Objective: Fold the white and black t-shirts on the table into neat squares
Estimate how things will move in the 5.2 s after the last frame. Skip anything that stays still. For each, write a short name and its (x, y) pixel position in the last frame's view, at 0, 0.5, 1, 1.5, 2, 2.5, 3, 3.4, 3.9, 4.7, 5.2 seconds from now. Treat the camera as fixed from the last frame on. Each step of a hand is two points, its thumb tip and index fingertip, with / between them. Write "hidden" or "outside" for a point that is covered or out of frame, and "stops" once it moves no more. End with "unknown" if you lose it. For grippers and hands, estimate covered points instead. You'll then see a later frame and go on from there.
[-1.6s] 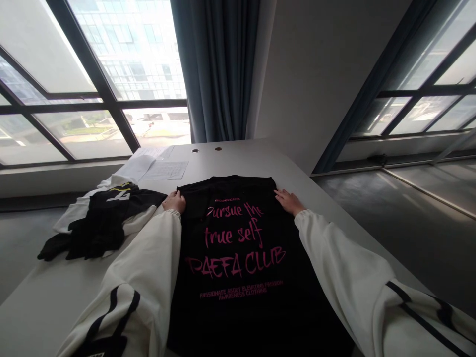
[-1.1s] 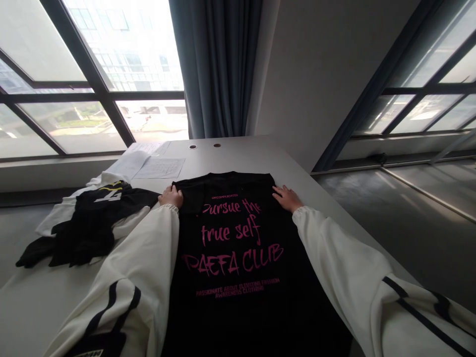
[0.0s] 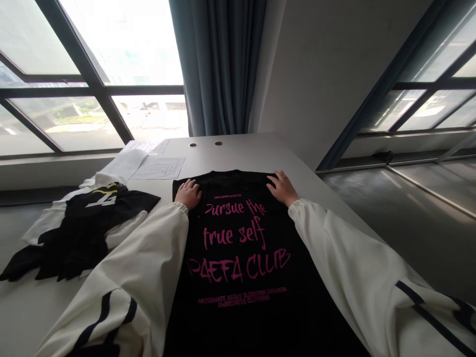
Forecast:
left hand: (200, 191)/(199, 185) (202, 197)/(204, 190) (198, 186)/(194, 181) (203, 191)/(200, 182) (210, 201)/(205, 187) unknown
right hand: (267, 185)/(267, 178) (254, 190)/(255, 182) (254, 190)/(255, 181) (254, 190)/(255, 181) (254, 191)/(255, 180) (250, 197)/(254, 187) (247, 196)/(245, 187) (248, 193)/(248, 185) (252, 193)/(253, 185) stops

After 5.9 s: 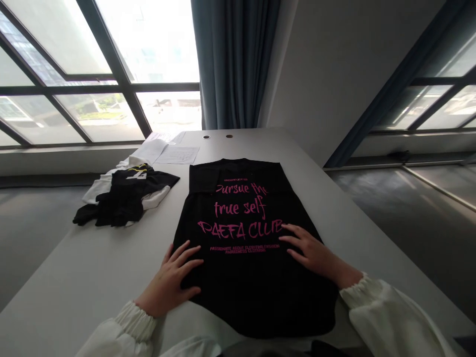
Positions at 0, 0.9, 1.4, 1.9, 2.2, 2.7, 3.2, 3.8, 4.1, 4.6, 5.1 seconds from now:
left hand: (195, 289)/(204, 261) (212, 273)/(207, 260) (195, 267)/(200, 253) (165, 312)/(179, 302) (185, 287)/(189, 287) (224, 287)/(229, 264) (207, 283)/(208, 260) (209, 284)/(212, 264) (246, 294)/(251, 267) (240, 290)/(246, 267) (210, 288)/(209, 264)
right hand: (287, 248)/(275, 237) (294, 251)/(285, 243) (294, 251)/(286, 243) (294, 250)/(286, 242) (295, 264)/(286, 246) (272, 290)/(264, 266) (281, 322)/(270, 282) (306, 314)/(295, 298) (268, 304)/(257, 278) (268, 299)/(262, 268) (298, 279)/(300, 255)

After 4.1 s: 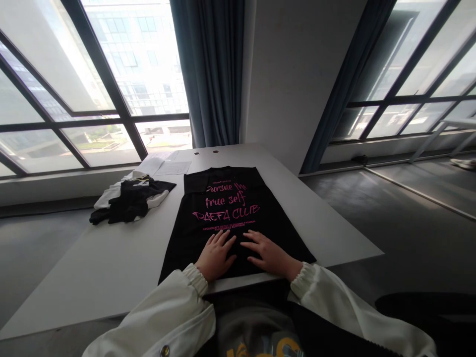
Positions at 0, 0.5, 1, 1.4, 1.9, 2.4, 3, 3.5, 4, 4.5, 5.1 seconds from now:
left hand: (233, 257)/(235, 238) (228, 257)/(232, 240) (205, 257)/(204, 242) (206, 206)/(199, 197) (198, 202)/(194, 197) (196, 208)/(192, 200) (202, 200)/(195, 194) (207, 215)/(199, 207) (214, 222)/(210, 212) (230, 249)/(232, 230) (225, 237)/(226, 226)
right hand: (249, 260)/(240, 244) (249, 259)/(244, 239) (272, 245)/(273, 229) (243, 208)/(246, 200) (249, 204)/(253, 197) (253, 203)/(258, 196) (254, 204)/(258, 197) unknown

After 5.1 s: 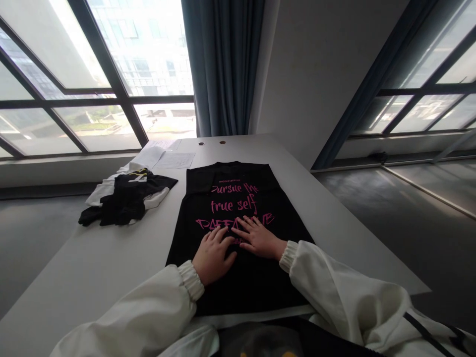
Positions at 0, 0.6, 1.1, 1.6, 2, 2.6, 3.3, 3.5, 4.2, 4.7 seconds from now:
left hand: (234, 253)/(235, 239) (226, 216)/(221, 205) (239, 246)/(238, 228) (222, 238)/(221, 223) (209, 256)/(213, 239) (182, 274)/(183, 255) (167, 271)/(164, 275) (167, 268)/(168, 265) (170, 267)/(168, 270) (166, 269)/(168, 260)
right hand: (239, 247)/(232, 229) (240, 291)/(224, 283) (262, 212)/(260, 202) (262, 214)/(262, 202) (262, 214)/(262, 202) (263, 214)/(263, 202) (265, 213)/(264, 203) (266, 213)/(265, 203) (268, 210)/(267, 206) (213, 192)/(211, 194)

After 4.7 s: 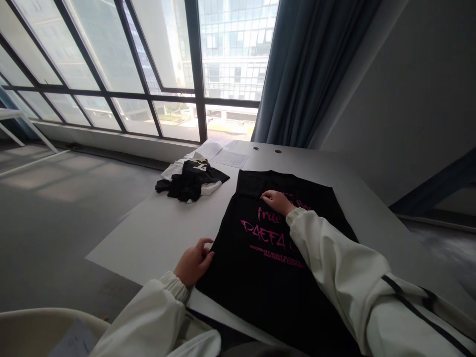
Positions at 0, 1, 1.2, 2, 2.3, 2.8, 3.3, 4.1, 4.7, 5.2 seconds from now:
black t-shirt with pink lettering: (277, 235) (274, 230) (275, 229) (275, 228) (276, 228) (288, 233) (297, 238) stops
left hand: (210, 253)/(212, 245) (211, 259)/(216, 255) (210, 260)/(216, 255) (212, 264)/(217, 259) (214, 271)/(220, 265) (239, 288)/(256, 280) (275, 315)/(290, 299) (249, 253)/(256, 240) (253, 235)/(258, 224) (252, 231)/(257, 221)
right hand: (263, 197)/(259, 199) (233, 186)/(236, 181) (234, 187)/(235, 182) (239, 180)/(239, 179) (246, 172)/(247, 176) (267, 174)/(267, 173) (277, 190)/(279, 182) (312, 215)/(312, 205) (367, 266)/(358, 253) (367, 265)/(359, 252)

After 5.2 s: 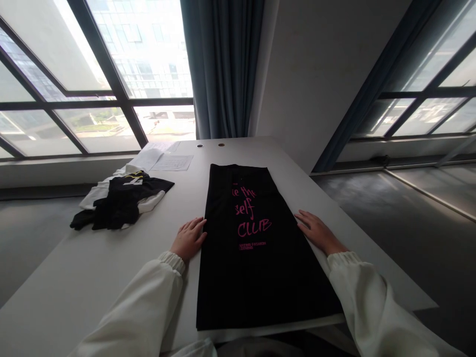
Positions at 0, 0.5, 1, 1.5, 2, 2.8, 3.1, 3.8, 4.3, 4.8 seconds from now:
left hand: (204, 232)/(208, 220) (207, 226)/(210, 216) (213, 225)/(217, 217) (241, 260)/(239, 256) (230, 258)/(235, 254) (225, 248)/(222, 225) (230, 259)/(236, 252) (231, 258)/(236, 243) (225, 244)/(223, 222) (215, 232)/(211, 217)
right hand: (299, 224)/(293, 216) (299, 224)/(293, 216) (283, 207)/(278, 204) (230, 184)/(228, 182) (217, 177)/(217, 172) (218, 179)/(219, 173) (218, 185)/(218, 181) (224, 185)/(223, 178) (219, 186)/(222, 178) (222, 183)/(225, 178)

